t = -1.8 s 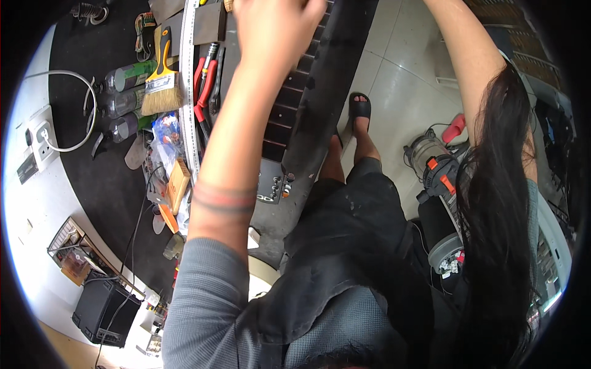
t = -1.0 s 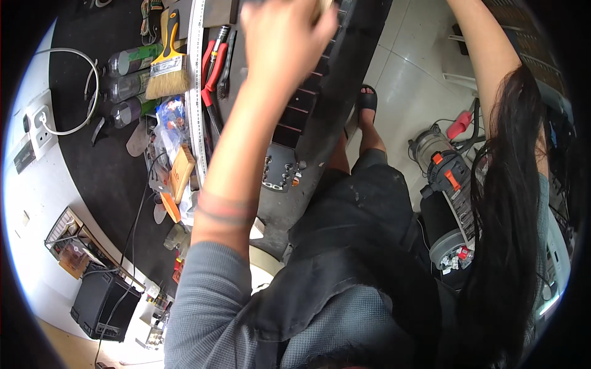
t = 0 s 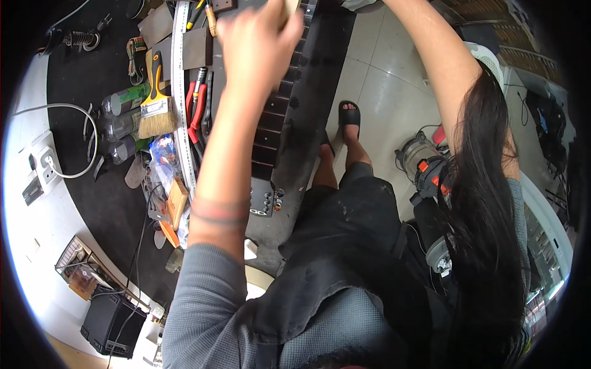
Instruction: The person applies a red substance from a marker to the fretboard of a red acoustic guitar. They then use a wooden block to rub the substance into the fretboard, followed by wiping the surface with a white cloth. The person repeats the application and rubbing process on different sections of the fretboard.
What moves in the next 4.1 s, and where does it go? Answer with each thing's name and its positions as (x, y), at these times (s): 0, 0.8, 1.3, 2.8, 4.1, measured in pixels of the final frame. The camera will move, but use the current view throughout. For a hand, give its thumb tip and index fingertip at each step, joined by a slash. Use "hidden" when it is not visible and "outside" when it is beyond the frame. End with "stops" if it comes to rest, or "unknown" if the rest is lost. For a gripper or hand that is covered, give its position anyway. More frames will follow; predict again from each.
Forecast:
wooden sanding block: (290, 9) (287, 12) hidden outside (292, 53)
left hand: (299, 14)/outside (295, 23)/(280, 3) outside outside (295, 67)/(282, 34)

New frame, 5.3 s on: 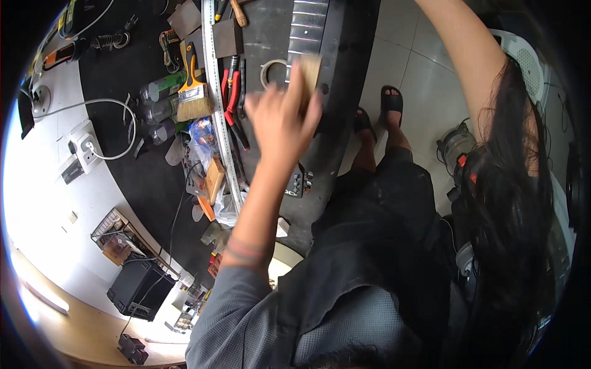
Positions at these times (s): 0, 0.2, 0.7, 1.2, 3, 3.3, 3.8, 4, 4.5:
wooden sanding block: (307, 81) (299, 101) (309, 52) hidden outside outside (207, 240) (232, 260) (294, 222)
left hand: (316, 89)/(298, 61) (306, 112)/(289, 80) (316, 63)/(297, 32) outside outside outside (194, 195)/(203, 154) (220, 228)/(226, 201) (292, 202)/(279, 193)

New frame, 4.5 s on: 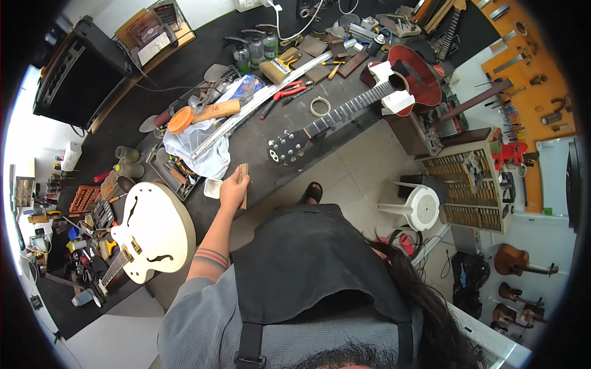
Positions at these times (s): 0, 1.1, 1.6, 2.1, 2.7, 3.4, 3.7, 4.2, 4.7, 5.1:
yellow-handled paintbrush: (282, 66) (276, 76) (292, 74) (342, 139) (338, 142) (316, 136) (321, 122) (343, 107) (386, 104) (400, 95)
left hand: (248, 176)/(238, 166) (277, 224)/(263, 220) (278, 224)/(262, 219) (335, 143)/(333, 137) (330, 147)/(317, 139) (320, 132)/(307, 132) (325, 122)/(312, 120) (344, 106)/(334, 105) (378, 101)/(371, 97) (395, 93)/(387, 92)
right hand: (371, 242)/(368, 241) (275, 76)/(286, 67) (289, 65)/(288, 70) (351, 139)/(343, 128) (393, 100)/(390, 83) (398, 106)/(393, 81) stops

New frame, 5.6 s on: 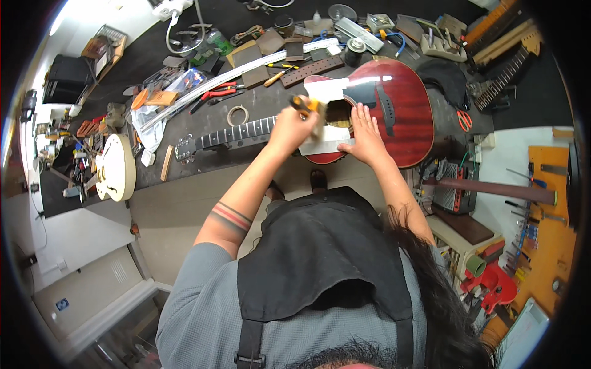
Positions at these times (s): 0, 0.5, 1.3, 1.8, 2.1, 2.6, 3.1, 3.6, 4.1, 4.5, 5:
wooden sanding block: (166, 163) (166, 163) (166, 163) (166, 163) (166, 163) (166, 163) (166, 163) (166, 163) (171, 158) (163, 156) (156, 150)
yellow-handled paintbrush: (310, 113) (212, 142) (198, 148) (181, 206) (151, 187) (179, 120) (188, 120) stops
left hand: (319, 120)/(315, 111) (216, 139)/(212, 138) (202, 144)/(203, 147) (175, 202)/(171, 201) (152, 182)/(148, 181) (188, 120)/(189, 118) (183, 123)/(185, 117) (166, 160)/(164, 156) (177, 167)/(171, 159) (161, 155)/(173, 157) (152, 147)/(170, 141)
right hand: (342, 147)/(357, 107) (349, 148)/(359, 107) (348, 147)/(358, 107) (346, 132)/(348, 102) (330, 119)/(331, 114) (296, 158)/(304, 167) (307, 240)/(306, 236) (304, 217)/(308, 214) (312, 228)/(316, 226) (314, 227)/(317, 224) (311, 220)/(314, 218)

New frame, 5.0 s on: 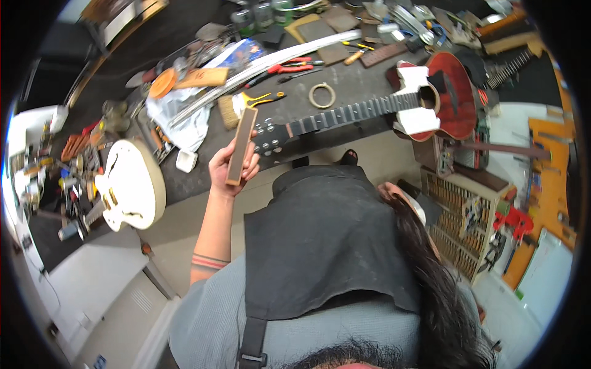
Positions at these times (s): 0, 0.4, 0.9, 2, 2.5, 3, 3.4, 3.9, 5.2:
wooden sanding block: (242, 146) (308, 104) (380, 82) (374, 105) (373, 106) (359, 85) (347, 88) stops
black marker with red end: (258, 79) (258, 79) (258, 79) (258, 79) (258, 79) (258, 79) (258, 79) (258, 79) (245, 78)
left hand: (229, 143)/(255, 132) (282, 94)/(309, 96) (367, 89)/(357, 79) (358, 116)/(370, 98) (355, 115)/(368, 96) (345, 92)/(349, 74) (335, 88)/(339, 78) (280, 76)/(278, 71) (265, 74)/(265, 71)
right hand: (379, 191)/(378, 190) (408, 174)/(402, 166) (430, 87)/(439, 79) unknown

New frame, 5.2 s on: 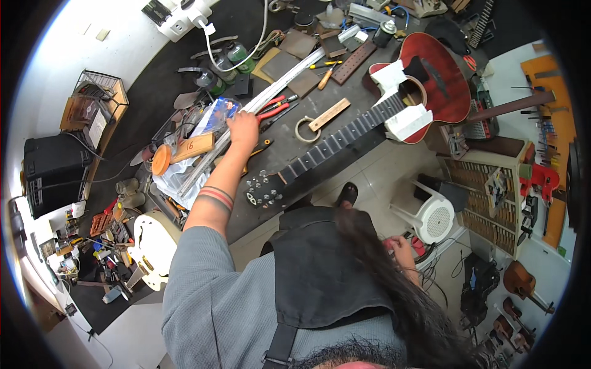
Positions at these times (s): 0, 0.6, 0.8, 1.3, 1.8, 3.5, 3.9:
black marker with red end: (236, 129) (374, 184) (404, 217) (430, 210) (438, 209) (377, 101) (380, 105)
red marker cap: hidden (388, 186) (414, 220) (436, 227) (447, 243) (448, 106) (405, 66)
left hand: (253, 120)/(253, 117) (371, 193)/(382, 182) (405, 225)/(411, 212) (438, 216)/(433, 214) (440, 200)/(439, 207) (364, 95)/(378, 102) (387, 103)/(379, 100)
right hand: (393, 243)/(392, 239) (418, 215)/(416, 209) (414, 221)/(408, 212) (432, 232)/(435, 228) (454, 239)/(443, 254) (445, 117)/(437, 110) (407, 72)/(403, 66)

